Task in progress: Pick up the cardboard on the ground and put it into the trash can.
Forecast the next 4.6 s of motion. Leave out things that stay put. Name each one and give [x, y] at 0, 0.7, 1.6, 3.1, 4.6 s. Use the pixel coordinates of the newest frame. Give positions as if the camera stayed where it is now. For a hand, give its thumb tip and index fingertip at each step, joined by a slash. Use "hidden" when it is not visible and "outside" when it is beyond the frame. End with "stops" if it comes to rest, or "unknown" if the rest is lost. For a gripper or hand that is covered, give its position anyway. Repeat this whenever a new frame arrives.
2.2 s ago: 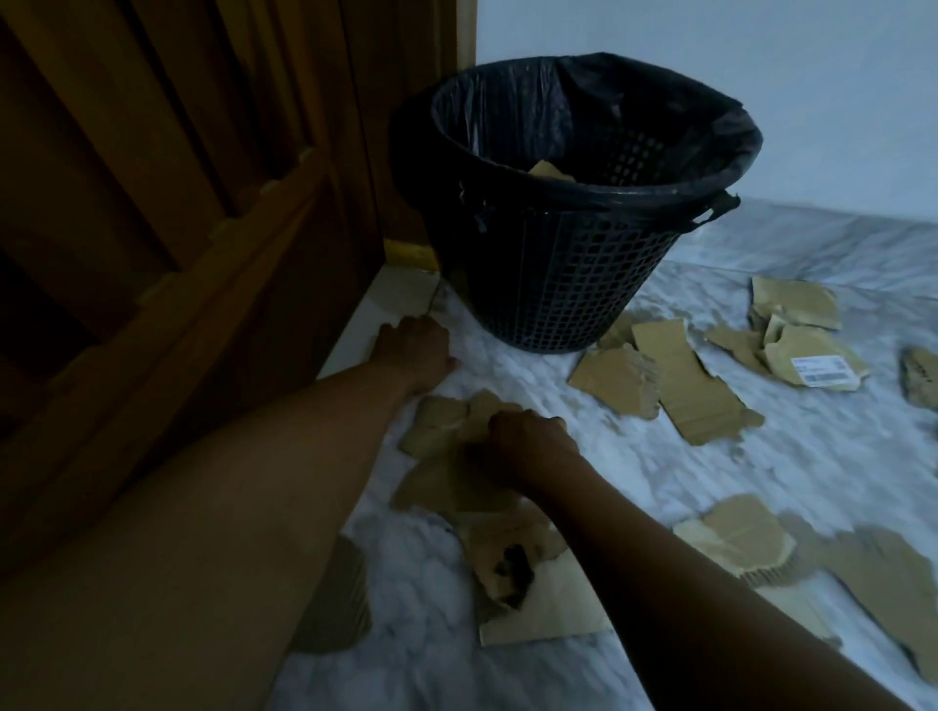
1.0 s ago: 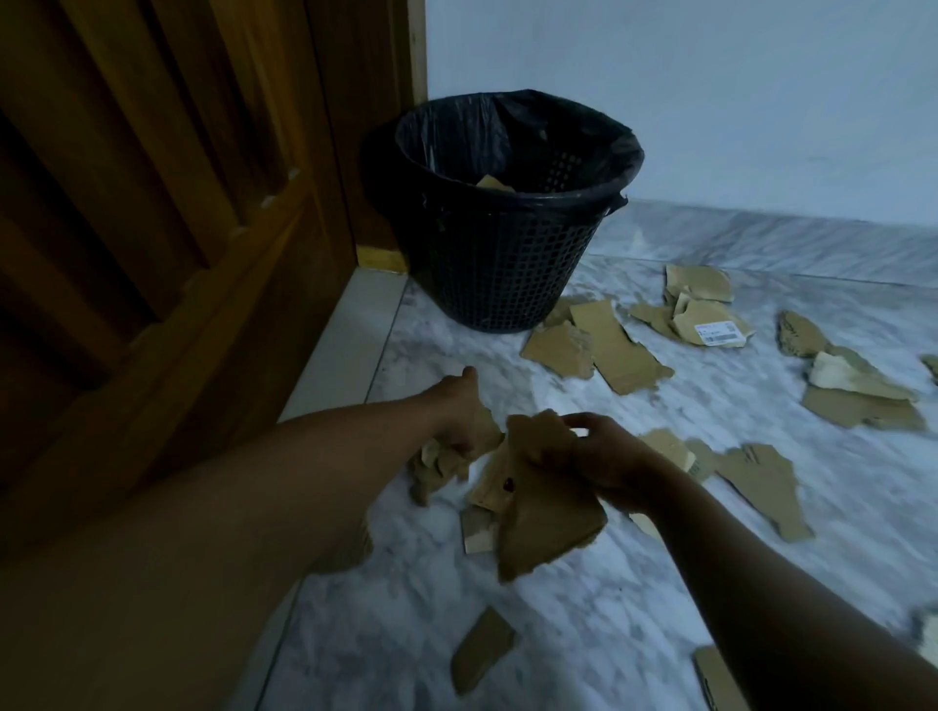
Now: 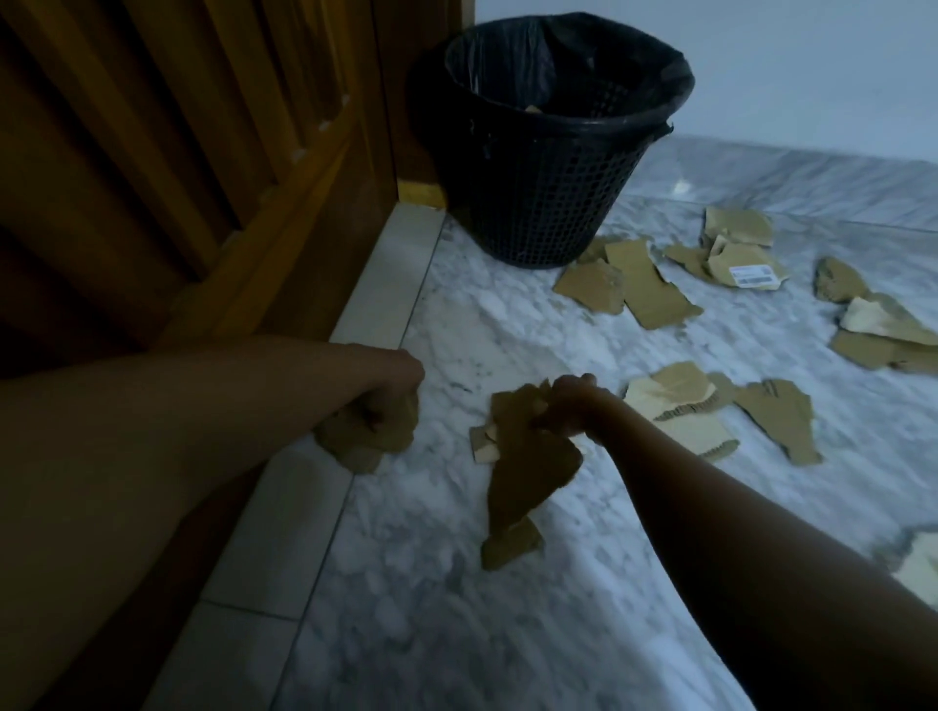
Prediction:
black mesh trash can with liner: [554, 142] [554, 142] [554, 142] [554, 142] [628, 101]
bunch of small torn cardboard scraps: [366, 428] [496, 527] [677, 434] [561, 354] hidden
cardboard bunch with large pointed piece: [528, 457] [626, 345] [641, 590] [618, 419] outside
left hand: [392, 424]/[396, 409] [521, 529]/[512, 502] [721, 441]/[719, 405] [597, 343]/[557, 306] [591, 89]/[577, 65]
right hand: [532, 413]/[552, 398] [665, 329]/[666, 329] [676, 577]/[688, 558] [670, 387]/[691, 387] [700, 125]/[676, 130]

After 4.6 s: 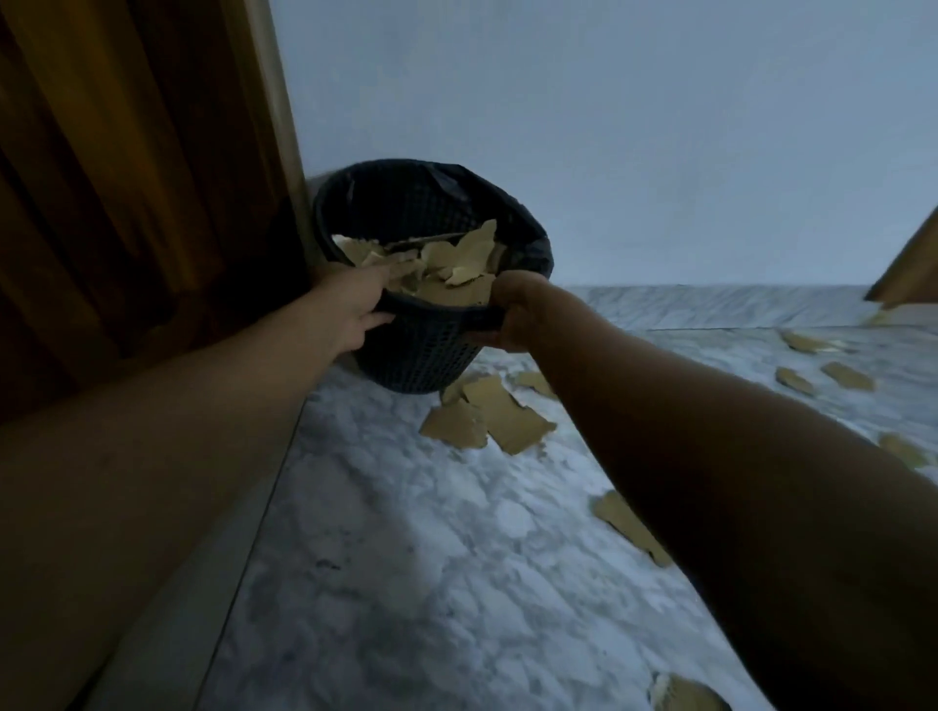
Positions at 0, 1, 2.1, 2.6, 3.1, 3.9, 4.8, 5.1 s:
black mesh trash can with liner: [428, 286] [761, 301] [744, 307] stops
cardboard bunch with long rectangular piece: [506, 413] [506, 413] [506, 413] [506, 413] [511, 407] [605, 479] [598, 477] [597, 476]
bunch of ragged cardboard scraps: [454, 424] hidden hidden hidden [470, 410] [502, 414] [585, 383] [594, 350]
cardboard scrap with barcode label: [587, 382] [587, 382] [587, 382] [587, 382] [587, 382] [587, 382] [587, 382] [612, 367]
left hand: [390, 284]/[379, 265] [731, 303]/[721, 308] [730, 288]/[737, 277] [572, 389]/[558, 374] [475, 389]/[468, 408] [501, 427]/[502, 377] [585, 383]/[580, 363] [593, 351]/[588, 338]
right hand: [481, 302]/[466, 306] [832, 337]/[836, 335] [781, 308]/[823, 292] [632, 380]/[647, 375] [527, 433]/[545, 402] [594, 497]/[640, 492] [585, 502]/[621, 498] [583, 496]/[620, 496]

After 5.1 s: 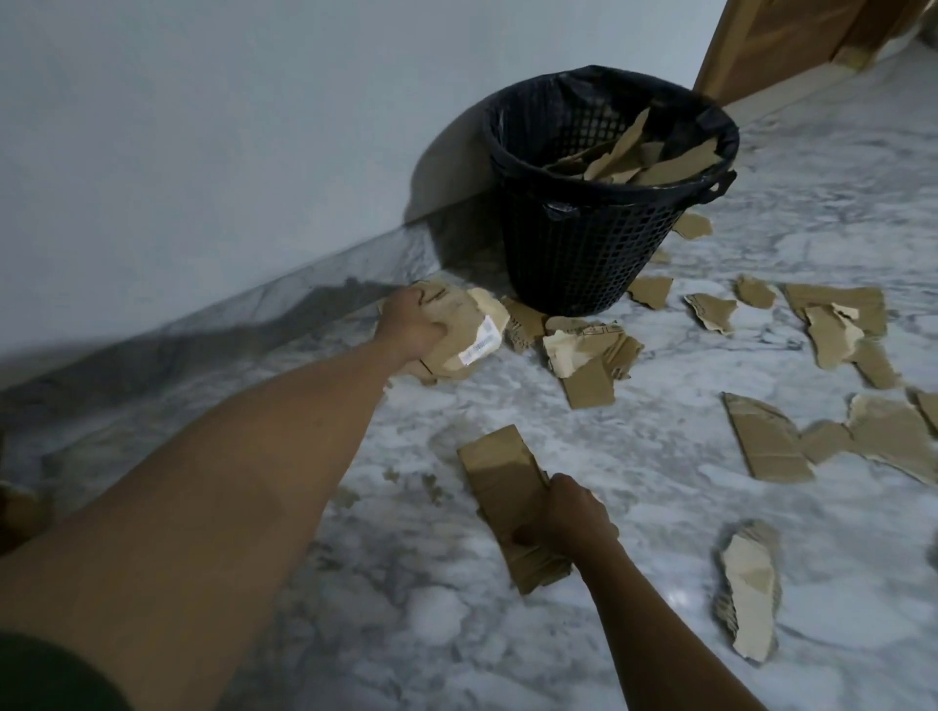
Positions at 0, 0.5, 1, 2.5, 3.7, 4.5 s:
cardboard bunch with long rectangular piece: [513, 503] [544, 404] [509, 368] [573, 456] stops
bunch of ragged cardboard scraps: [447, 330] [416, 340] [424, 341] [491, 316] [555, 327] [560, 318]
cardboard scrap with barcode label: [476, 337] [453, 348] [442, 356] [508, 281] [560, 294] [565, 285]
left hand: [446, 328]/[434, 308] [424, 340]/[408, 326] [430, 343]/[400, 327] [498, 327]/[490, 304] [554, 349]/[552, 345] [561, 343]/[546, 324]
right hand: [506, 533]/[542, 497] [538, 426]/[574, 405] [524, 378]/[539, 340] [564, 468]/[606, 417] [558, 462]/[597, 425] [558, 461]/[595, 424]

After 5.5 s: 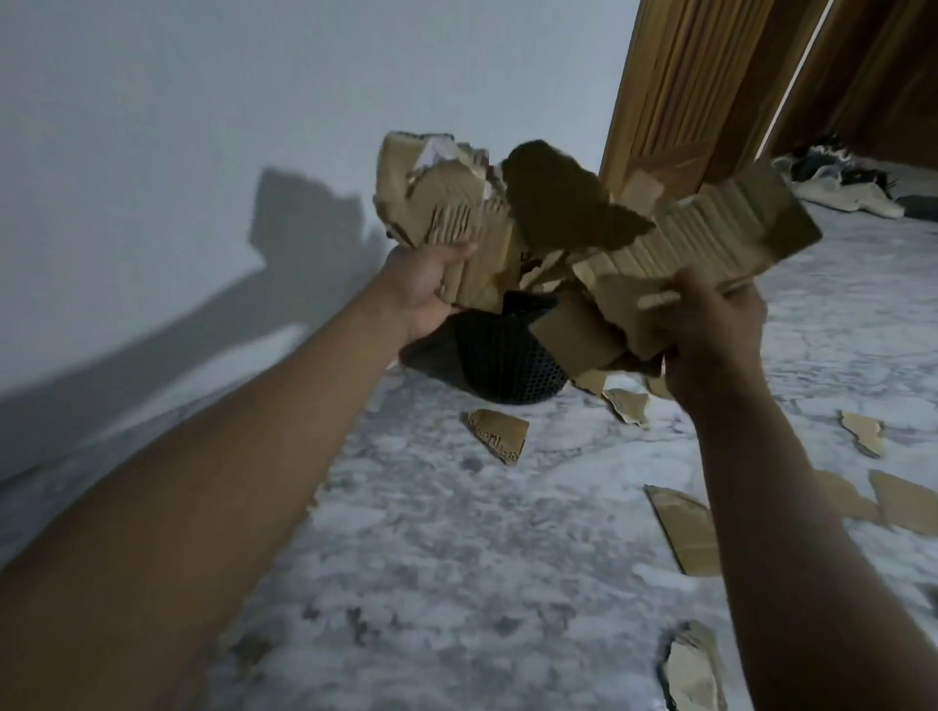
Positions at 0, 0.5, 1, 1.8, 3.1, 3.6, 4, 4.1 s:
bunch of ragged cardboard scraps: [454, 227] [536, 264] [485, 265] stops
bunch of pale peeled cardboard scraps: [692, 668] [692, 668] [692, 668] [692, 668] [713, 706] [642, 668] [565, 544] [582, 541]
stack of flat brown cardboard pieces: hidden hidden outside outside outside outside [726, 687] [791, 701]
left hand: [477, 257]/[480, 237] [530, 247]/[515, 253] outside outside outside/[709, 635] [681, 684]/[638, 609] [599, 546]/[554, 504] [616, 547]/[575, 518]
right hand: [660, 284]/[664, 270] [604, 249]/[613, 257] [750, 677]/[766, 651] outside outside outside [696, 663]/[698, 658] [760, 656]/[759, 653]

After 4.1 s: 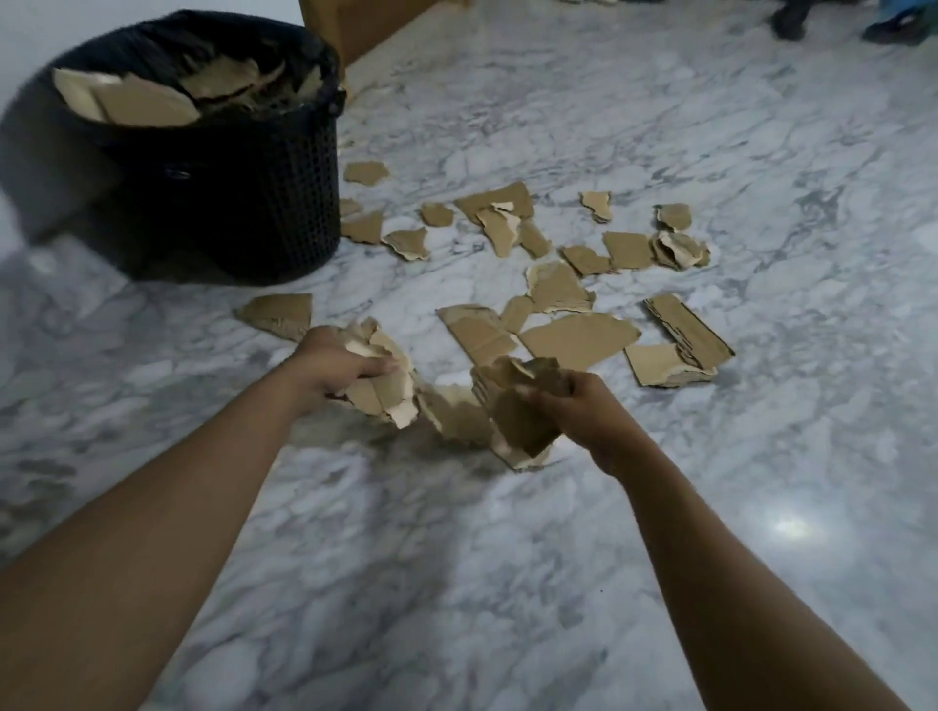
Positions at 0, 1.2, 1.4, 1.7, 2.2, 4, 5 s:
bunch of pale peeled cardboard scraps: [378, 377] [385, 470] [330, 398] [303, 345] [310, 345] [530, 214] [496, 275]
stack of flat brown cardboard pieces: [516, 410] [492, 434] [465, 427] [440, 384] [446, 368] [630, 235] [571, 263]
left hand: [401, 367]/[367, 360] [406, 477]/[375, 452] [352, 398]/[311, 388] [326, 347]/[301, 299] [326, 345]/[299, 296] [532, 210]/[484, 187] [509, 284]/[474, 260]
right hand: [518, 395]/[521, 394] [499, 425]/[521, 413] [470, 429]/[492, 432] [434, 404]/[468, 375] [451, 384]/[459, 338] [603, 243]/[607, 236] [568, 266]/[578, 258]

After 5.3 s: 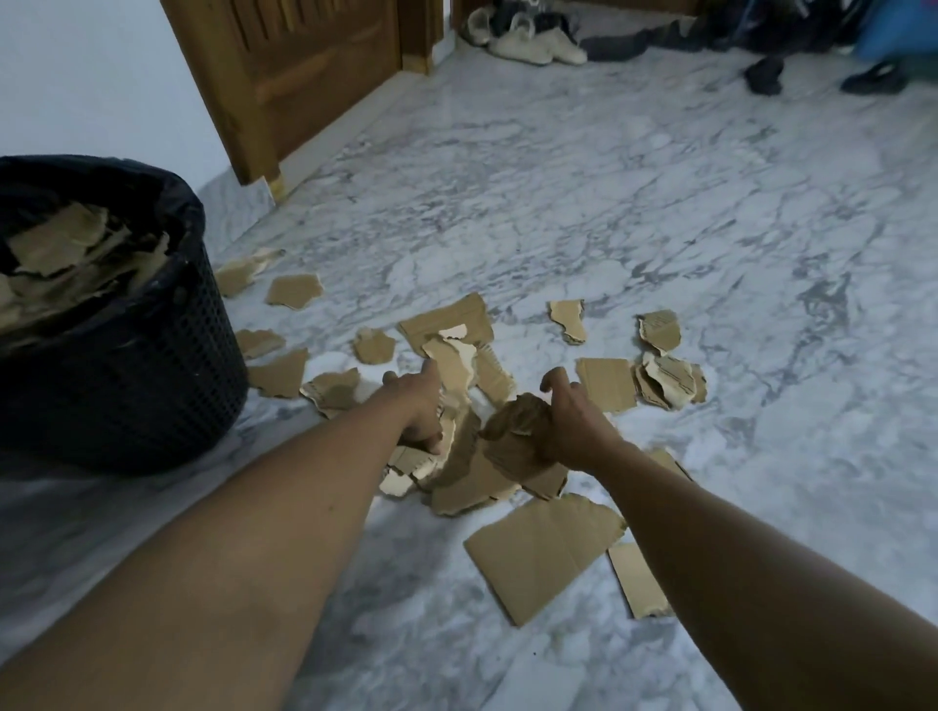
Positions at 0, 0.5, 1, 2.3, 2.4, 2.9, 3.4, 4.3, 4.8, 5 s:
bunch of pale peeled cardboard scraps: [428, 447] [420, 438] [497, 499] [513, 472] [508, 479] [523, 475] [531, 504] [486, 331] outside outside
stack of flat brown cardboard pieces: [516, 447] [565, 483] [542, 590] [671, 522] [666, 525] [650, 494] [613, 539] [572, 381] [7, 99] outside
left hand: [437, 449]/[426, 374] [440, 427]/[403, 410] [506, 511]/[467, 485] [538, 464]/[490, 426] [534, 474]/[491, 438] [541, 484]/[507, 439] [556, 508]/[503, 453] [508, 335]/[458, 284] outside outside
right hand: [543, 423]/[545, 391] [581, 485]/[595, 484] [562, 574]/[560, 537] [666, 496]/[699, 512] [686, 498]/[704, 514] [657, 466]/[691, 460] [579, 546]/[624, 550] [556, 378]/[593, 382] [15, 68]/[119, 28] outside/[63, 96]

